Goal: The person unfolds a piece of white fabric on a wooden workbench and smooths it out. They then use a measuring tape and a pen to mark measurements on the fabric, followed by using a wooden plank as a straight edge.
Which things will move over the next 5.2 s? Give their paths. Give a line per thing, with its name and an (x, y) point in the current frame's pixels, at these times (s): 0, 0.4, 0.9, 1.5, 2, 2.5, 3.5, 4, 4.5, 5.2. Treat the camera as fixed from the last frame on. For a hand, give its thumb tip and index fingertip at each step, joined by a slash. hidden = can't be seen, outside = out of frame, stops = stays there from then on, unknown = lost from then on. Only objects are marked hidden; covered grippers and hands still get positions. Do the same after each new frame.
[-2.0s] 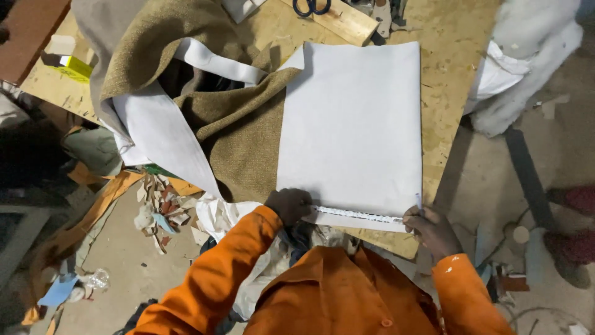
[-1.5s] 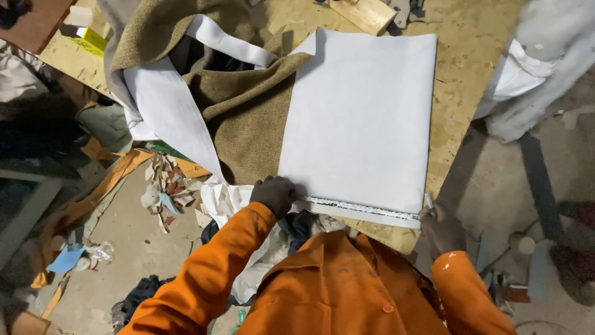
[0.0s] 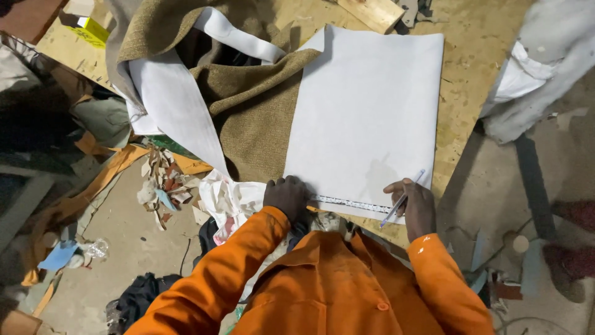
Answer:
yellow measuring tape with white blade: (357, 205) (358, 204) (359, 203) (359, 205) (358, 205) (358, 205) (359, 205) (348, 203) stops
ballpoint pen with blue end: (402, 199) (423, 201) (421, 198) (418, 199) (416, 200) (419, 199) (435, 205) (379, 188) (365, 183) (364, 180)
right hand: (409, 181)/(387, 189) (399, 200)/(404, 196) (394, 204)/(392, 201) (391, 205)/(388, 203) (391, 205)/(388, 203) (393, 202)/(389, 200) (417, 193)/(411, 187) (351, 191)/(346, 190) (342, 194)/(341, 195) (343, 192)/(342, 194)

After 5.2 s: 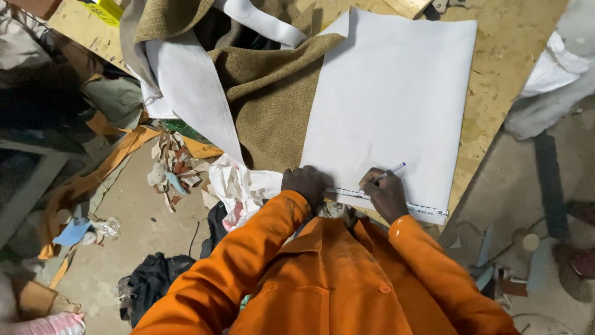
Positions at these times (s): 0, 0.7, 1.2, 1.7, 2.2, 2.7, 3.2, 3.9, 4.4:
yellow measuring tape with white blade: (362, 195) (363, 198) (360, 199) (353, 196) (350, 195) (353, 196) (354, 196) (375, 202) (374, 201)
ballpoint pen with blue end: (385, 175) (386, 180) (387, 180) (378, 196) (377, 194) (381, 191) (385, 187) (341, 172) (341, 173)
left hand: (323, 200)/(316, 181) (323, 202)/(315, 181) (321, 199)/(315, 184) (315, 188)/(310, 183) (294, 181)/(296, 181) stops
right hand: (362, 186)/(361, 189) (362, 186)/(360, 188) (364, 184)/(360, 184) (358, 192)/(355, 187) (357, 192)/(356, 186) (360, 190)/(358, 185) (360, 187)/(356, 183) (322, 179)/(321, 178) (322, 177)/(321, 178)

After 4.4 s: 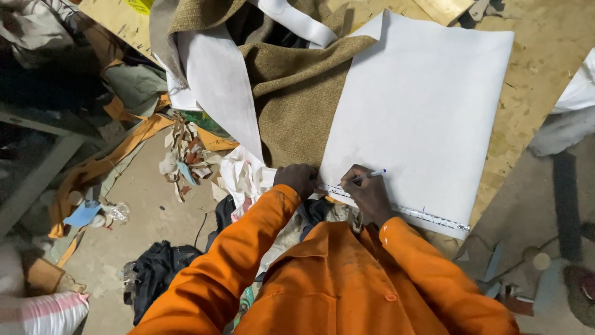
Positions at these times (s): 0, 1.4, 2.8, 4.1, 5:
yellow measuring tape with white blade: (395, 208) (355, 201) (395, 173) (400, 145) (402, 138)
ballpoint pen with blue end: (364, 178) (365, 179) (498, 219) (480, 173) (482, 171)
left hand: (316, 182)/(314, 183) (317, 183)/(313, 183) (317, 156)/(318, 155) (335, 130)/(332, 129) (338, 119)/(334, 114)
right hand: (345, 180)/(343, 181) (343, 184)/(343, 182) (481, 200)/(496, 198) (486, 162)/(491, 159) (486, 164)/(489, 158)

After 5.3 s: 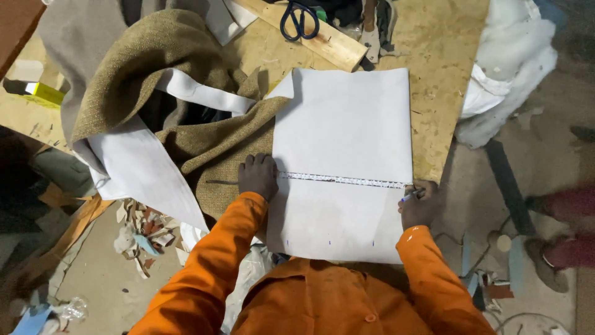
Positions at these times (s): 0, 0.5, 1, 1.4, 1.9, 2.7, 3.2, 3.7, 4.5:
ballpoint pen with blue end: (410, 195) (411, 196) (408, 193) (413, 177) (404, 171) stops
right hand: (411, 187)/(412, 184) (411, 189)/(413, 183) (410, 188)/(411, 181) (399, 171)/(392, 167) (379, 178)/(374, 178) stops

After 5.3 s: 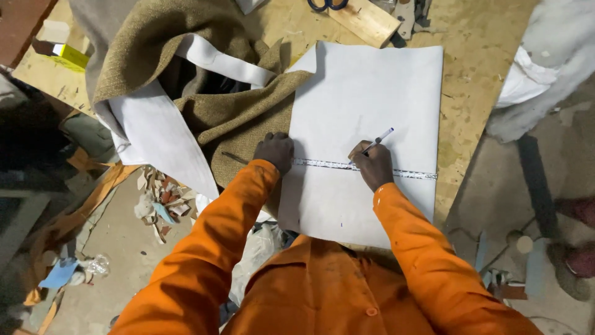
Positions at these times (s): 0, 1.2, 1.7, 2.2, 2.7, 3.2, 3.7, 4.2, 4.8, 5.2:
yellow measuring tape with white blade: (346, 167) (349, 168) (343, 167) (358, 170) (358, 170) (359, 167) (354, 165) stops
ballpoint pen with blue end: (374, 144) (374, 146) (365, 146) (327, 142) (327, 141) (313, 158) (219, 228) (254, 228) (260, 253) (263, 252)
right hand: (352, 158)/(349, 159) (355, 159)/(350, 160) (340, 154)/(334, 151) (309, 156)/(306, 158) (310, 155)/(306, 156) (290, 154)/(284, 148) (191, 209)/(185, 201) (223, 209)/(221, 205) (241, 240)/(229, 241) (243, 239)/(229, 243)

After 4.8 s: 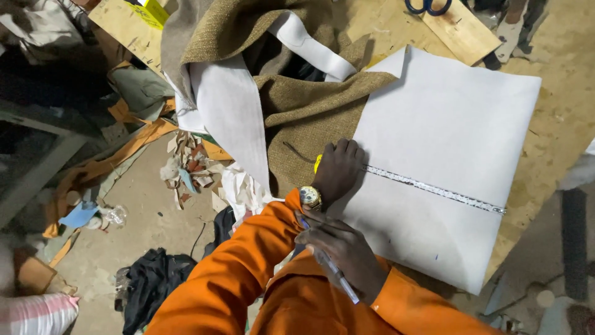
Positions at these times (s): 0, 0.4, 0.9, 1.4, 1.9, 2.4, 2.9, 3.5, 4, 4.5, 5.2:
ballpoint pen with blue end: (329, 262) (332, 260) (332, 257) (334, 260) (344, 260) (351, 263) (346, 262) (349, 266) (360, 267) (363, 267) (333, 256)
right hand: (310, 242)/(299, 240) (312, 241)/(298, 242) (315, 242)/(299, 241) (315, 241)/(300, 239) (319, 247)/(312, 245) (324, 253)/(317, 247) (323, 248)/(310, 245) (328, 254)/(312, 250) (336, 259)/(322, 254) (337, 258)/(322, 251) (308, 246)/(299, 234)

